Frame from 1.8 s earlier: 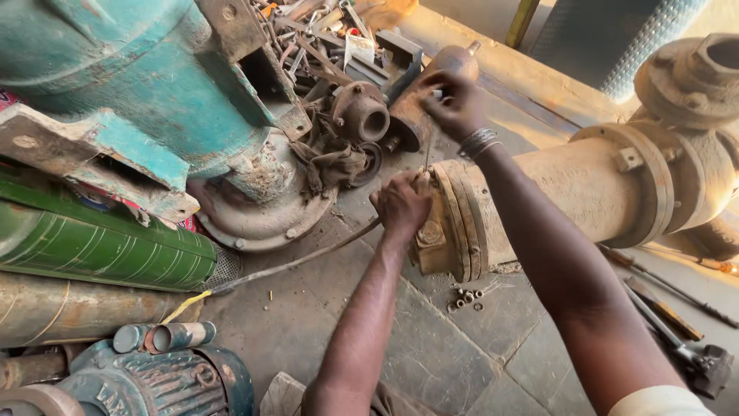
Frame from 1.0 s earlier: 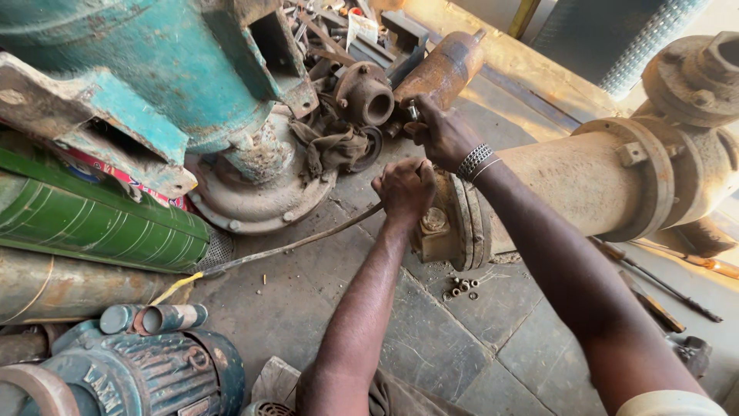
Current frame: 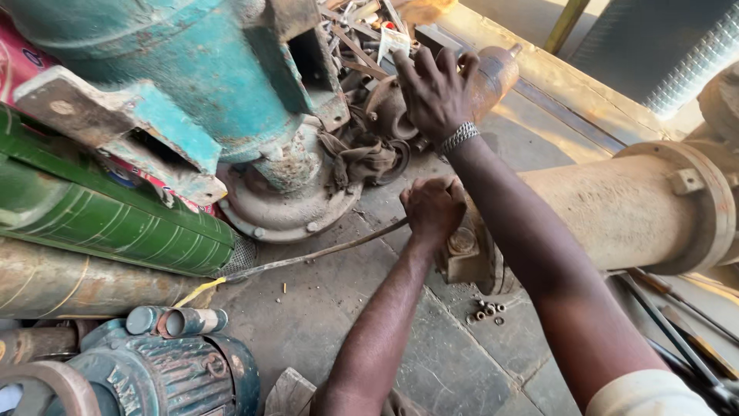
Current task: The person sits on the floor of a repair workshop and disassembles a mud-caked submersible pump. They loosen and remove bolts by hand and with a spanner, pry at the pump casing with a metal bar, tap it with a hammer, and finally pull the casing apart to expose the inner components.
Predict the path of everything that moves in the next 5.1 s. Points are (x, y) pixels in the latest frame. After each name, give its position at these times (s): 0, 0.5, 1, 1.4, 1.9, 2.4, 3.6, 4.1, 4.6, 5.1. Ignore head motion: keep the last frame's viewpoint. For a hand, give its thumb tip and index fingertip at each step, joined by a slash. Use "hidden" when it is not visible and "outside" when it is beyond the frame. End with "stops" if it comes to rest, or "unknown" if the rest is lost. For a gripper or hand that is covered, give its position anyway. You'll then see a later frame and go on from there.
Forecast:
small steel spanner: hidden hidden hidden hidden hidden (503, 123) (542, 150) stops
left hand: (452, 184)/(453, 193) (460, 183)/(459, 187) (471, 181)/(458, 184) (465, 185)/(455, 186) (466, 180)/(443, 180) (456, 178)/(451, 179) (452, 163)/(441, 165) stops
right hand: (400, 73)/(403, 47) (428, 156)/(438, 156) (445, 162)/(444, 159) (446, 161)/(446, 160) (428, 172)/(432, 171) (529, 102)/(533, 108) (525, 149)/(531, 156) stops

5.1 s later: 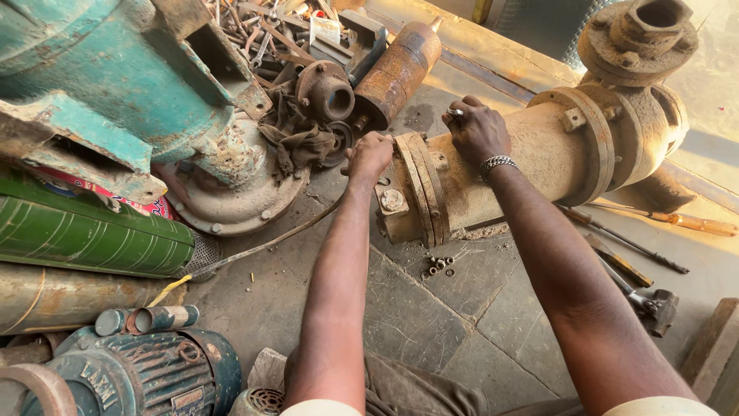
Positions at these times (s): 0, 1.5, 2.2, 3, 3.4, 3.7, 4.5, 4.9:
small steel spanner: (458, 114) (448, 132) stops
right hand: (443, 114)/(452, 123) (433, 135)/(428, 133) (432, 136)/(427, 135) (429, 137)/(427, 138) (428, 135)/(426, 140) (429, 136)/(432, 145) (430, 131)/(429, 140) (429, 134)/(425, 136)

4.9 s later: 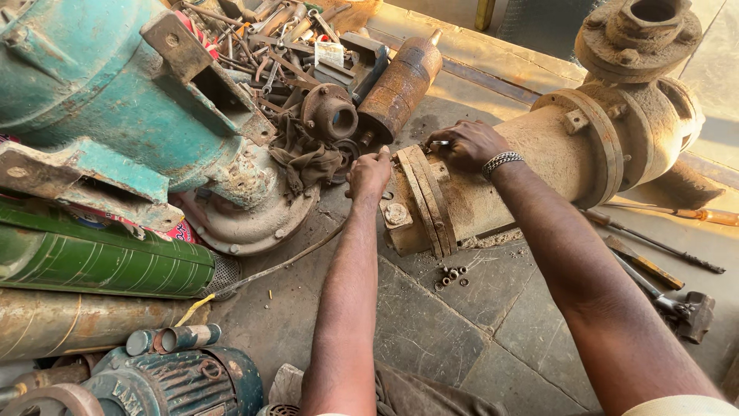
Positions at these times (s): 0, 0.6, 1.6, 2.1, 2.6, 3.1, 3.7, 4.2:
small steel spanner: (447, 143) (452, 128) (455, 130) (478, 172) (505, 222) (525, 268) (574, 306) (569, 310)
rusty flange bolt: hidden hidden (433, 142) (439, 145) (486, 240) (482, 295) stops
small hex nut: hidden hidden (390, 331) (390, 331) (390, 331) (390, 331) (400, 311) (418, 265)
left hand: (384, 151)/(380, 159) (385, 157)/(378, 156) (383, 154)/(383, 165) (380, 149)/(376, 164) (387, 144)/(386, 156) (461, 284)/(443, 274) (401, 314)/(400, 308) (409, 254)/(409, 252)
right hand: (433, 146)/(430, 148) (445, 134)/(433, 129) (429, 152)/(434, 152) (444, 144)/(449, 142) (500, 229)/(496, 222) (496, 276)/(497, 266) (534, 304)/(521, 296) (542, 308)/(538, 308)

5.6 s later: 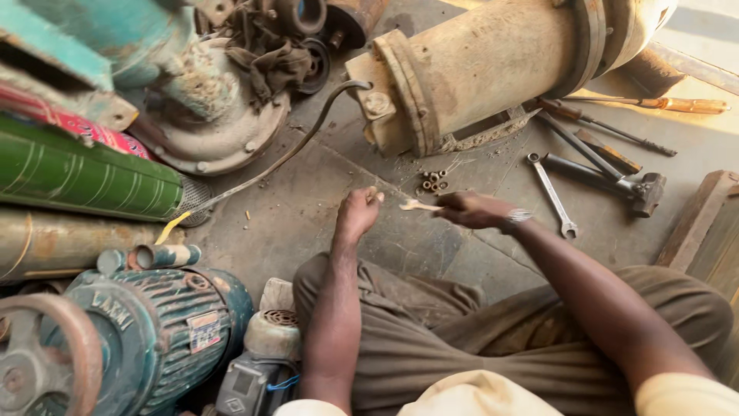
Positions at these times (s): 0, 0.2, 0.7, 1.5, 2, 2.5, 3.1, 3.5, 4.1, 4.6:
small steel spanner: (445, 209) (412, 214) (429, 193) (435, 190) (433, 188) (494, 179) (504, 148) (478, 172) (478, 23) (469, 30)
left hand: (381, 195)/(374, 189) (369, 178)/(356, 171) (363, 161)/(353, 153) (367, 160)/(361, 153) (374, 159)/(368, 151) (407, 171)/(402, 158) (423, 193)/(410, 163) (370, 162)/(373, 157) (347, 95)/(374, 89) (348, 97)/(371, 96)
right hand: (442, 216)/(438, 214) (405, 212)/(401, 211) (411, 191)/(404, 194) (414, 191)/(414, 191) (416, 185)/(420, 186) (482, 193)/(480, 186) (493, 140)/(486, 144) (460, 177)/(467, 180) (478, 22)/(485, 27) (470, 31)/(479, 36)

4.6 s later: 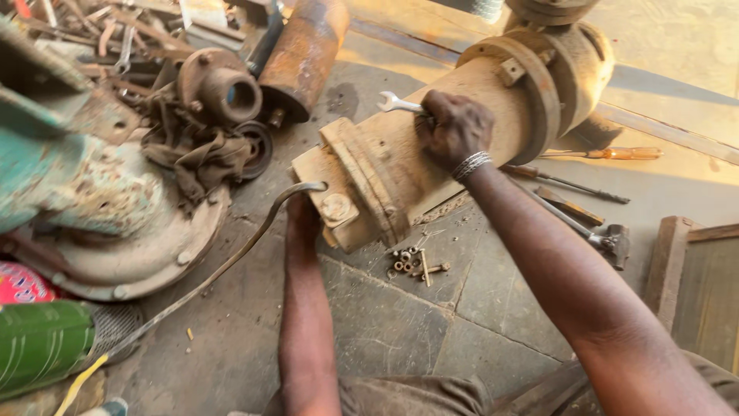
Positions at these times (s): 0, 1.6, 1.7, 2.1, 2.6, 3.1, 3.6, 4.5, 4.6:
mud-caked submersible pump: (476, 110) (449, 139) (445, 146) (471, 133) (484, 113) (498, 91) stops
small steel spanner: (418, 109) hidden hidden hidden hidden (421, 149) (423, 205) hidden hidden
left hand: (295, 173)/(320, 169) (264, 178)/(279, 166) (261, 184)/(275, 173) (352, 232)/(354, 218) (464, 319)/(461, 329) (425, 232)/(424, 222) (419, 217)/(420, 209) (412, 215)/(415, 221) (412, 214)/(415, 219)

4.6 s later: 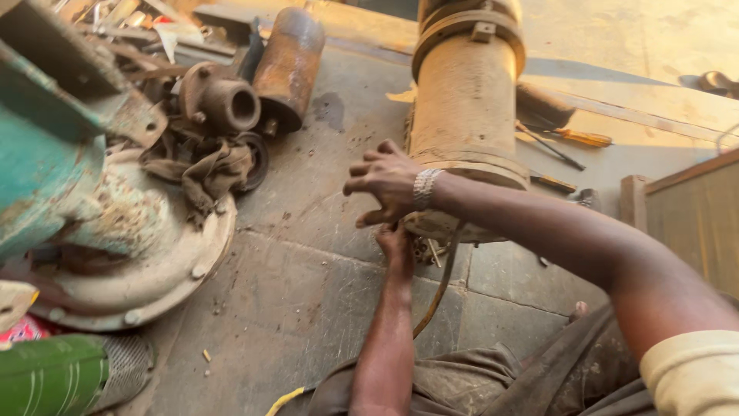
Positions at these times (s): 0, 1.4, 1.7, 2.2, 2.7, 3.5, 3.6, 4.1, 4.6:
small steel spanner: hidden hidden hidden hidden (390, 213) (373, 219) (369, 224) hidden hidden
left hand: (405, 208)/(407, 214) (407, 214)/(403, 218) (407, 212)/(410, 213) (410, 209)/(414, 208) (404, 209)/(413, 200) (405, 203)/(410, 198) (403, 204)/(408, 199) (402, 200)/(407, 195) (407, 204)/(404, 206)
right hand: (360, 224)/(354, 197) (357, 252)/(332, 239) (354, 246)/(346, 226) (318, 242)/(323, 228) (347, 222)/(349, 213) (365, 231)/(363, 228) (357, 232)/(362, 231) (375, 208)/(381, 210) (387, 223)/(403, 224)

